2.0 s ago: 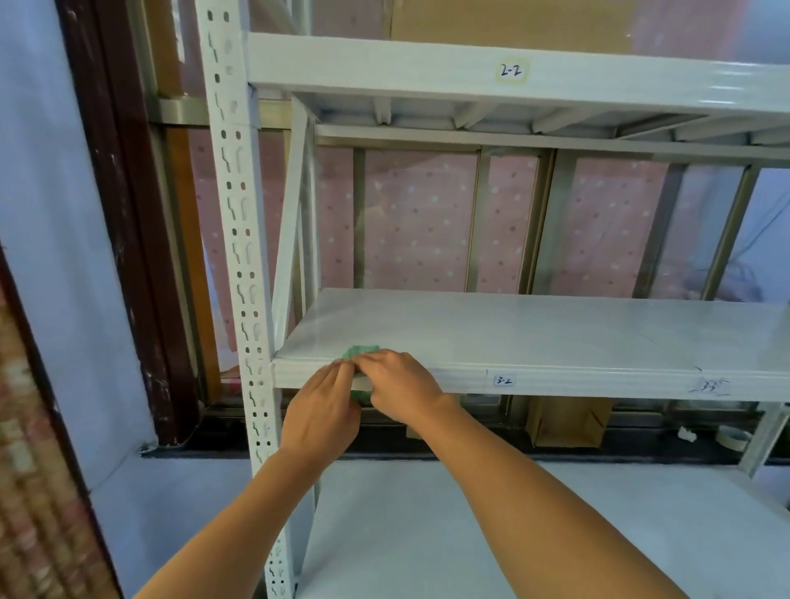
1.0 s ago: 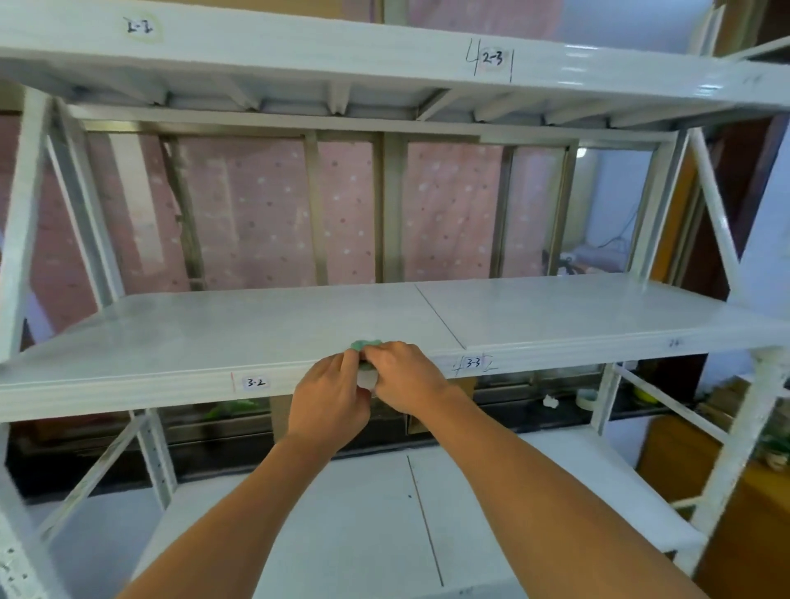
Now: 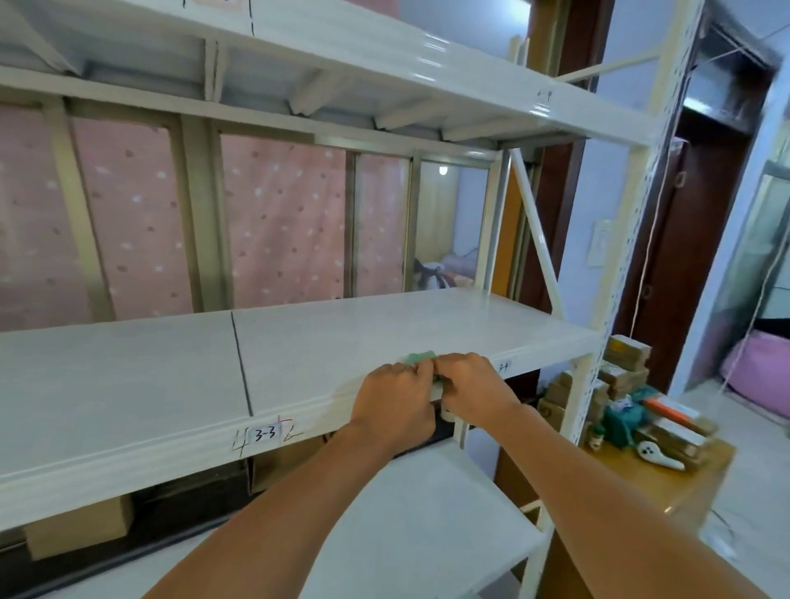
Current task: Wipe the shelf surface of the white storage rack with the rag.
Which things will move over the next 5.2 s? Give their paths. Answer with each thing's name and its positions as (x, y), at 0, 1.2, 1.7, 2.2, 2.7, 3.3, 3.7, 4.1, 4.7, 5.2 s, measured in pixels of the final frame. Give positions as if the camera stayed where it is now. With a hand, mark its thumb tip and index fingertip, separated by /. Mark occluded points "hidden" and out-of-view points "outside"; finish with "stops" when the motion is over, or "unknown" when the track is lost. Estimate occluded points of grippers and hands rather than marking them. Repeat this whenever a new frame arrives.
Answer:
green rag: (427, 367) (589, 337) (570, 321) (491, 279) (482, 295) (481, 289) (439, 294) (311, 306) (95, 341) outside
left hand: (412, 410)/(414, 385) (592, 342)/(588, 322) (562, 333)/(546, 333) (388, 333)/(378, 334) (340, 323)/(330, 320) (335, 316)/(323, 317) (319, 320)/(311, 325) (186, 339)/(174, 334) outside outside
right hand: (445, 389)/(427, 381) (585, 353)/(577, 331) (579, 322)/(575, 317) (495, 268)/(495, 266) (484, 281)/(495, 279) (483, 276)/(493, 277) (433, 284)/(440, 287) (308, 298)/(317, 298) (85, 321)/(102, 325) outside

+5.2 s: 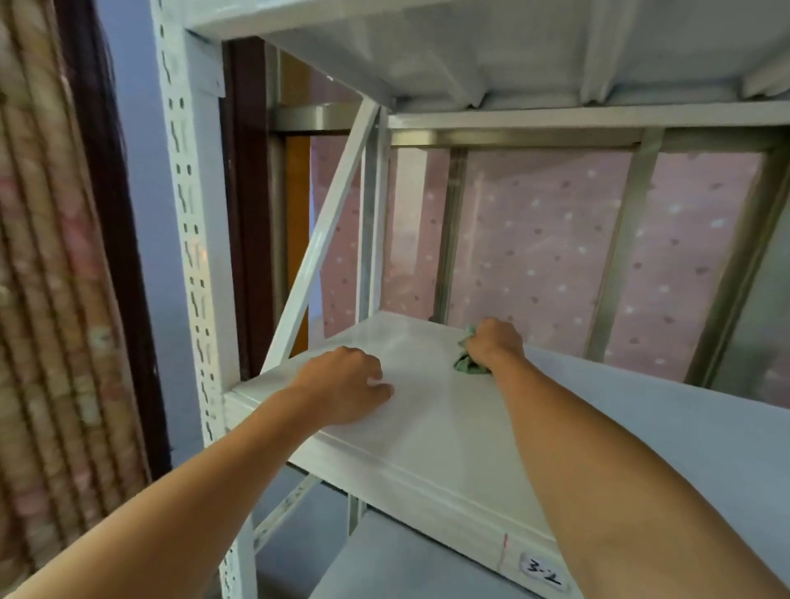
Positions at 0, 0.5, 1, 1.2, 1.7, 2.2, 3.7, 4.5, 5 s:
green rag: (469, 354) (389, 326) (353, 365) (336, 387) (323, 419) (418, 384) (502, 393) (630, 523) (629, 421)
left hand: (389, 384)/(379, 378) (347, 343)/(338, 349) (321, 341)/(329, 332) (307, 365)/(310, 348) (310, 399)/(289, 407) (399, 374)/(396, 371) (489, 390)/(478, 395) (597, 499)/(609, 480) (595, 400)/(597, 400)
right hand: (461, 341)/(475, 342) (384, 314)/(383, 320) (329, 348)/(327, 348) (306, 369)/(301, 362) (307, 414)/(309, 389) (423, 383)/(425, 371) (527, 402)/(520, 388) (663, 540)/(648, 514) (641, 420)/(638, 410)

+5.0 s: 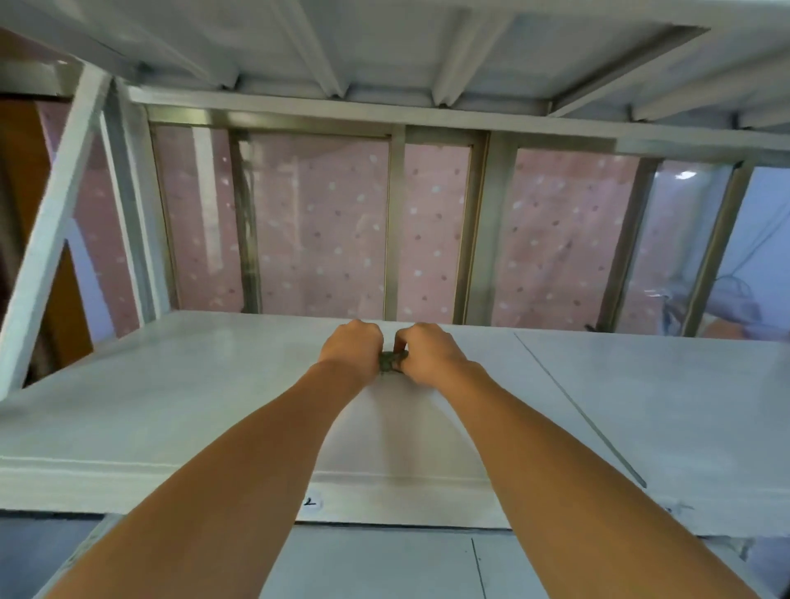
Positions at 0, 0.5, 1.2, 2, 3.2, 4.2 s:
green rag: (390, 361) (419, 325) (488, 362) (597, 446) (535, 331) (634, 381)
left hand: (365, 350)/(370, 350) (405, 319)/(403, 320) (475, 359)/(466, 353) (575, 441)/(568, 432) (525, 330)/(519, 331) (628, 382)/(613, 378)
right hand: (396, 357)/(396, 351) (428, 324)/(427, 319) (497, 365)/(497, 356) (620, 447)/(608, 432) (547, 331)/(543, 326) (663, 379)/(646, 375)

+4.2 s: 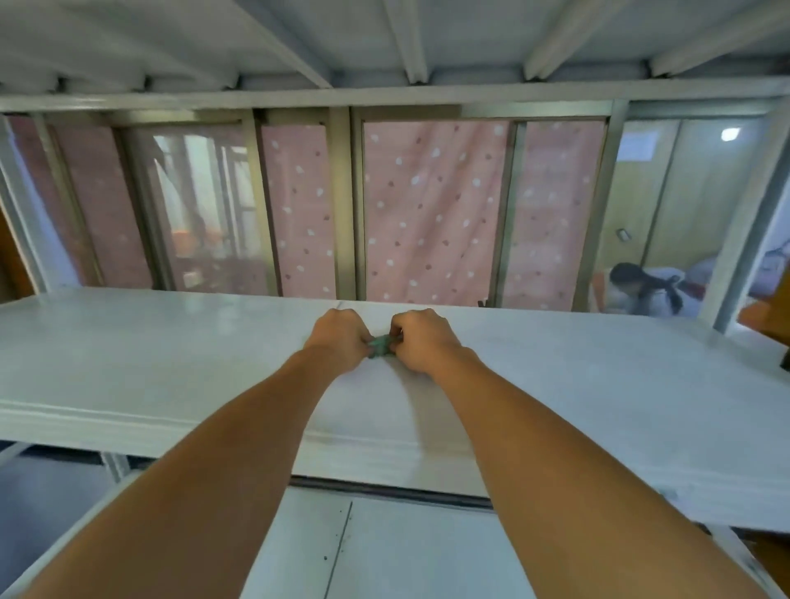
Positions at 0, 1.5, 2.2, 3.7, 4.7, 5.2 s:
green rag: (380, 346) (483, 348) (513, 313) (759, 455) (645, 321) (708, 345)
left hand: (375, 347)/(370, 343) (468, 346)/(463, 342) (501, 309)/(497, 309) (738, 453)/(717, 441) (631, 318)/(624, 315) (698, 341)/(685, 337)
right hand: (401, 343)/(392, 340) (498, 346)/(494, 338) (523, 311)/(519, 305) (786, 456)/(770, 443) (660, 312)/(652, 318) (731, 337)/(720, 337)

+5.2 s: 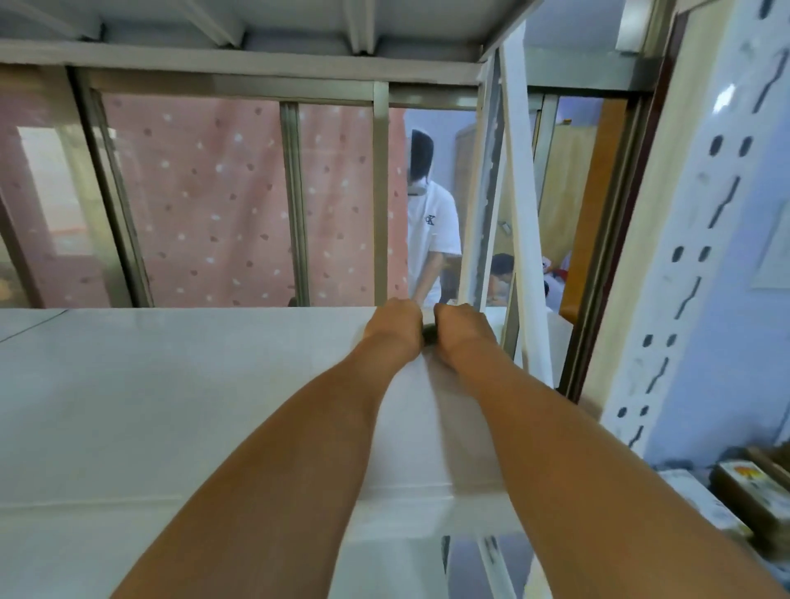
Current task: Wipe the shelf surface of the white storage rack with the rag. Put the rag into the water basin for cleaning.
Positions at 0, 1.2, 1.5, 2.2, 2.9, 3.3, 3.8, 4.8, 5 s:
green rag: (430, 333) outside outside outside hidden hidden outside outside outside
left hand: (416, 330)/(412, 326) outside (367, 565)/(366, 541) outside/(553, 588) unknown
right hand: (447, 324)/(445, 324) outside outside/(399, 596) unknown

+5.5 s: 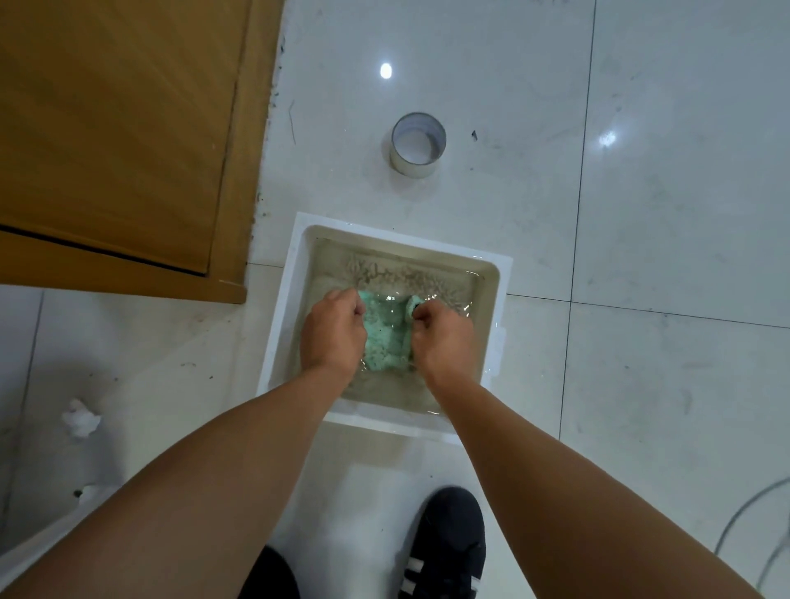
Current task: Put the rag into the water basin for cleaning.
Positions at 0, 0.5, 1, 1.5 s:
left hand: (352, 315)/(361, 317) (358, 332)/(364, 327) (363, 343)/(358, 341) (370, 346)/(359, 340)
right hand: (429, 323)/(414, 312) (419, 332)/(418, 326) (416, 341)/(413, 341) (416, 341)/(414, 337)

